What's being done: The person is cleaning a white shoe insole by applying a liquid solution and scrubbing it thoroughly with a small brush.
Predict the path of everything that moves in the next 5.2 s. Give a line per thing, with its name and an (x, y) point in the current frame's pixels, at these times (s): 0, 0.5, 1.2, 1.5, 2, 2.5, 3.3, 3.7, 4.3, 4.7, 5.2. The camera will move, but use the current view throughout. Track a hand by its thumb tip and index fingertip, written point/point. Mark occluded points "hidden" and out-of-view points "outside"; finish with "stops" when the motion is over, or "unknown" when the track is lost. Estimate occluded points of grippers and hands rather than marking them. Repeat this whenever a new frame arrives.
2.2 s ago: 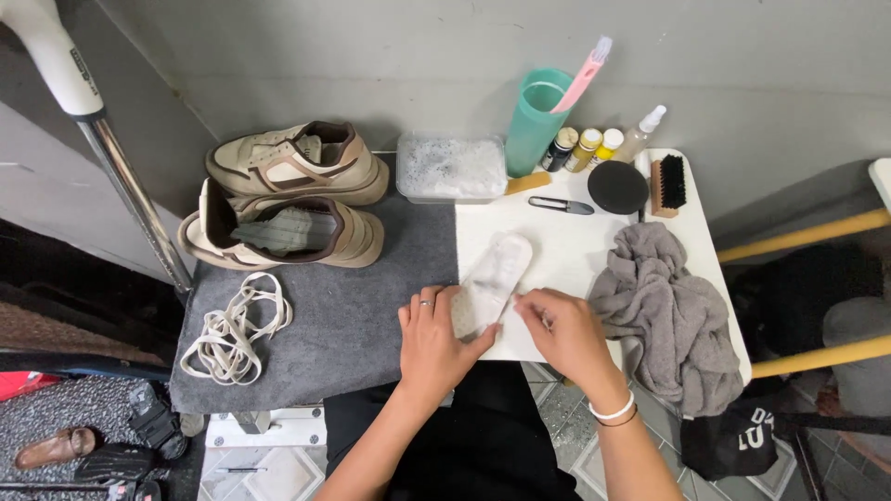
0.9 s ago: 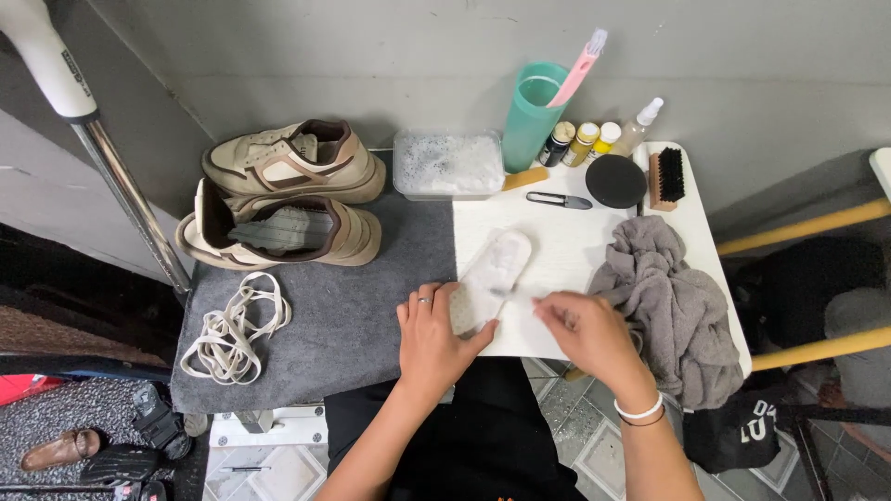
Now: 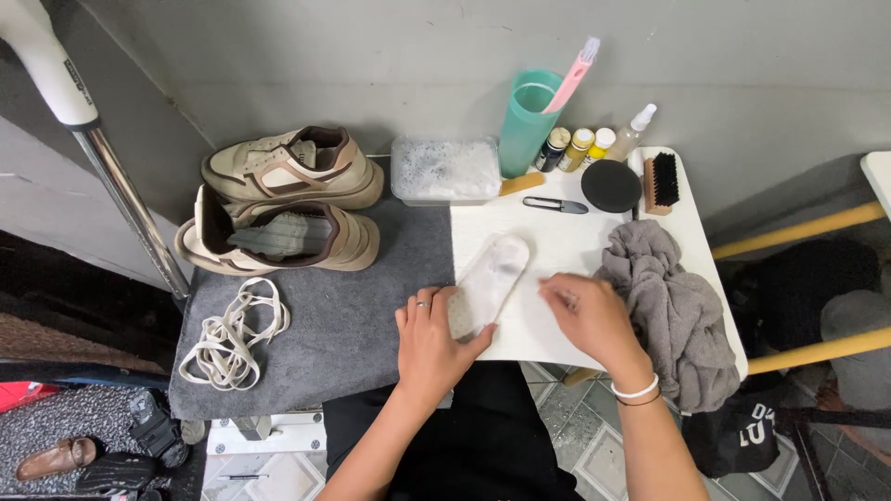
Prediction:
white toothbrush with dark bristles: (543, 283) (547, 266) (538, 258) (531, 262) (537, 267) (553, 270) (543, 274) (542, 255) (535, 253) (528, 264) (534, 265)
right hand: (545, 292)/(535, 293) (554, 279)/(544, 283) (540, 268)/(534, 275) (533, 269)/(526, 276) (539, 276)/(532, 279) (560, 281)/(550, 287) (549, 284)/(538, 286) (548, 262)/(538, 268) (542, 260)/(534, 270) (534, 271)/(525, 276) (543, 273)/(534, 286)

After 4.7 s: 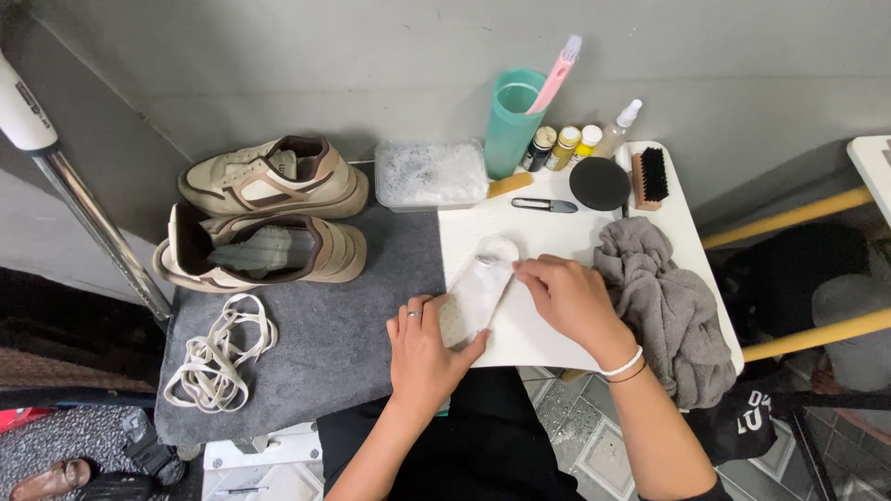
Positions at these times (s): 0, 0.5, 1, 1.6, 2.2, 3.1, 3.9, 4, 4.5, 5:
white toothbrush with dark bristles: (518, 269) (524, 270) (531, 272) (531, 267) (507, 298) (528, 289) (505, 241) (489, 219) (491, 228) (460, 216)
right hand: (524, 275)/(516, 281) (534, 277)/(526, 290) (544, 280)/(534, 292) (537, 280)/(526, 279) (515, 305)/(504, 313) (536, 296)/(526, 302) (511, 250)/(498, 241) (497, 229)/(485, 211) (504, 251)/(493, 230) (466, 223)/(457, 213)

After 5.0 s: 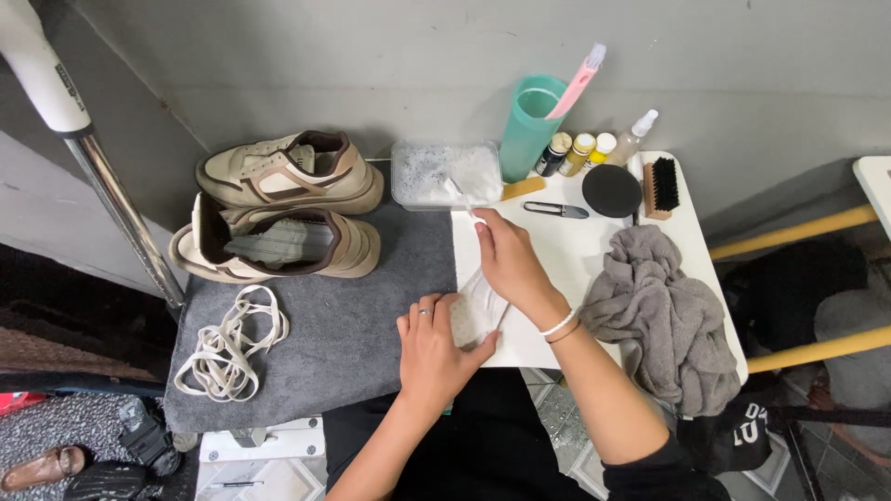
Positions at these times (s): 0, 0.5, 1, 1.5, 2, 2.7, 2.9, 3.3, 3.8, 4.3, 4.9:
white toothbrush with dark bristles: (475, 217) (487, 237) (481, 170) (536, 246) (535, 280) (562, 276) (554, 286) (546, 306) (547, 276) (526, 279) (508, 311)
left hand: (493, 334)/(456, 299) (491, 334)/(455, 299) (492, 336)/(454, 301) (491, 334)/(453, 297) (493, 334)/(454, 297) (492, 335)/(455, 298) (492, 335)/(455, 297) (493, 335)/(455, 298) (495, 335)/(456, 298) (493, 336)/(455, 299) (490, 341)/(432, 278)
right hand: (481, 224)/(472, 215) (493, 250)/(492, 250) (487, 175)/(489, 188) (543, 255)/(532, 244) (547, 293)/(539, 299) (571, 290)/(561, 292) (563, 297)/(555, 300) (560, 324)/(545, 326) (554, 287)/(546, 284) (532, 291)/(523, 294) (517, 315)/(499, 318)

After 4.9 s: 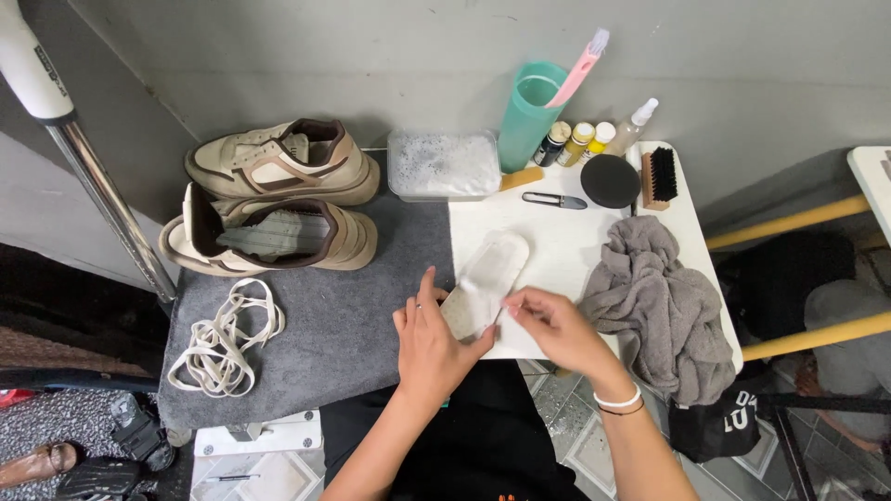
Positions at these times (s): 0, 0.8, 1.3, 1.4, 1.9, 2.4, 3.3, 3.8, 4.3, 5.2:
white toothbrush with dark bristles: (507, 303) (451, 219) (463, 213) (458, 211) (477, 231) (526, 225) (548, 273) (550, 270) (536, 277) (539, 255)
left hand: (489, 333)/(431, 270) (488, 335)/(444, 275) (491, 330)/(446, 275) (492, 331)/(446, 275) (492, 330)/(447, 277) (491, 329)/(452, 289) stops
right hand: (516, 307)/(498, 311) (466, 248)/(450, 216) (467, 224)/(461, 212) (460, 220)/(455, 210) (480, 245)/(476, 230) (532, 233)/(521, 225) (560, 288)/(542, 286) (559, 285)/(547, 286) (542, 286)/(529, 286) (549, 265)/(536, 258)

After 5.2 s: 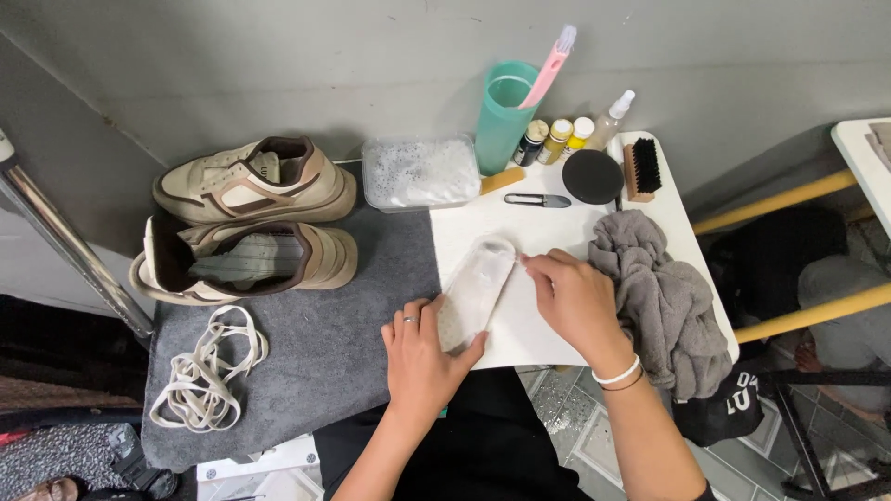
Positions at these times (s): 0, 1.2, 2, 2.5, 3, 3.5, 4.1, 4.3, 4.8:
white toothbrush with dark bristles: (525, 260) (509, 270) (518, 273) (517, 287) (534, 275) (537, 276) (516, 315) (509, 274) (435, 223)
left hand: (485, 335)/(440, 302) (486, 336)/(442, 303) (480, 341)/(420, 287) (483, 339)/(427, 290) stops
right hand: (535, 270)/(522, 263) (516, 281)/(501, 273) (522, 284)/(508, 280) (525, 298)/(516, 306) (538, 288)/(526, 289) (548, 288)/(536, 291) (529, 328)/(510, 334) (514, 281)/(497, 280) (449, 242)/(433, 219)

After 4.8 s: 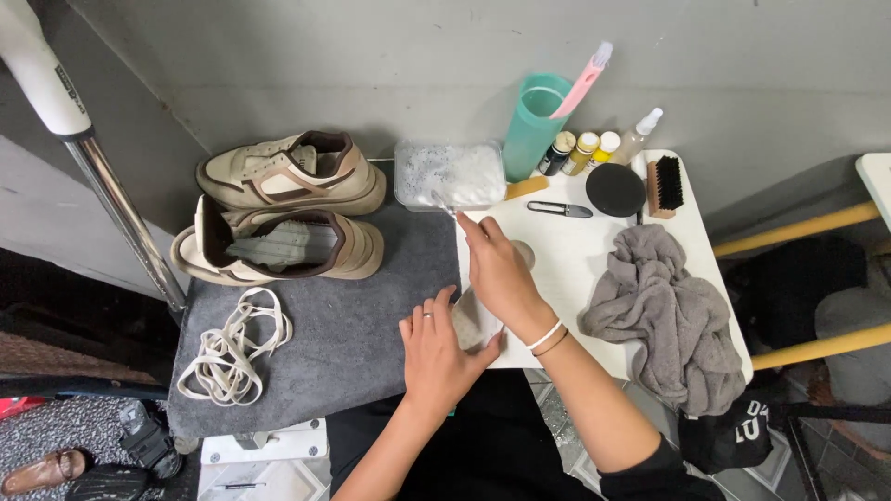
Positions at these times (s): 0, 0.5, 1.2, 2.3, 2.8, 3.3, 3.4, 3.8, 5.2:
white toothbrush with dark bristles: (461, 223) (465, 226) (474, 226) (489, 240) (497, 252) (531, 237) (540, 218) (552, 240) (555, 280)
right hand: (474, 242)/(459, 219) (476, 248)/(461, 220) (486, 242)/(472, 228) (498, 255)/(494, 249) (504, 262)/(495, 249) (543, 248)/(526, 234) (553, 230)/(540, 217) (560, 253)/(544, 236) (568, 291)/(552, 291)

